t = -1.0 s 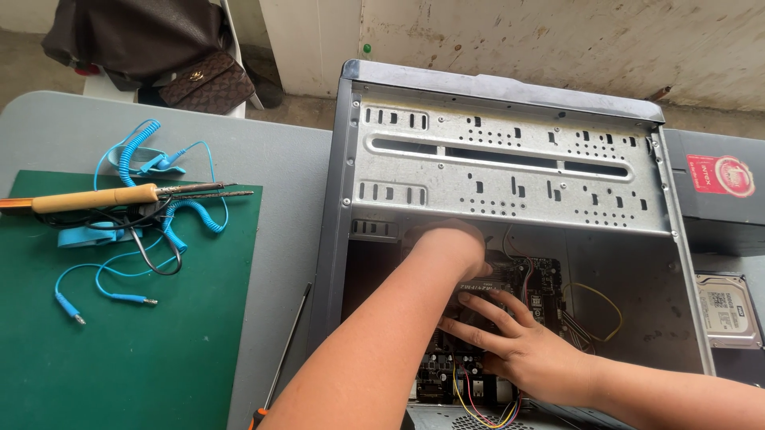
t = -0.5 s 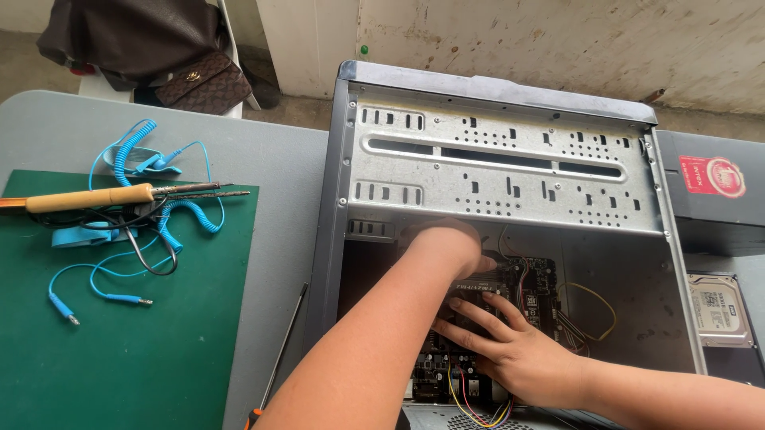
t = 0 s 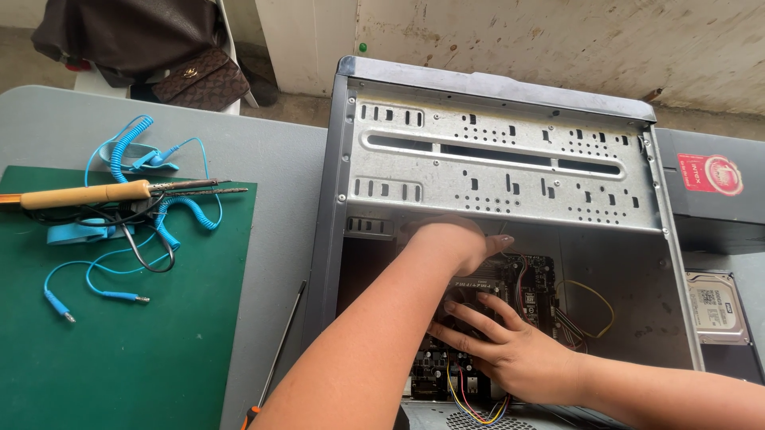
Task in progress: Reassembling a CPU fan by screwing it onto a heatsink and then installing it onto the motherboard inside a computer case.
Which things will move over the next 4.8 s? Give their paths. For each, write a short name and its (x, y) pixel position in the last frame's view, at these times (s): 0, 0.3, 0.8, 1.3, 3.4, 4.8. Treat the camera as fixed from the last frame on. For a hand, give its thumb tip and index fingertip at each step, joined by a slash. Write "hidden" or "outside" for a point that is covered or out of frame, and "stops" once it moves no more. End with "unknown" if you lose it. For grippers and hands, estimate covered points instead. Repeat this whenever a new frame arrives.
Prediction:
open computer case: (502, 254) (502, 254) (502, 254) (502, 254) (467, 420) (546, 333)
left hand: (514, 240)/(484, 240) (514, 235)/(476, 245) (517, 231)/(464, 250) (517, 234)/(462, 255) outside (504, 418)/(482, 395)
right hand: (474, 364)/(448, 340) (470, 363)/(441, 333) (467, 363)/(436, 331) (470, 357)/(435, 329) outside outside

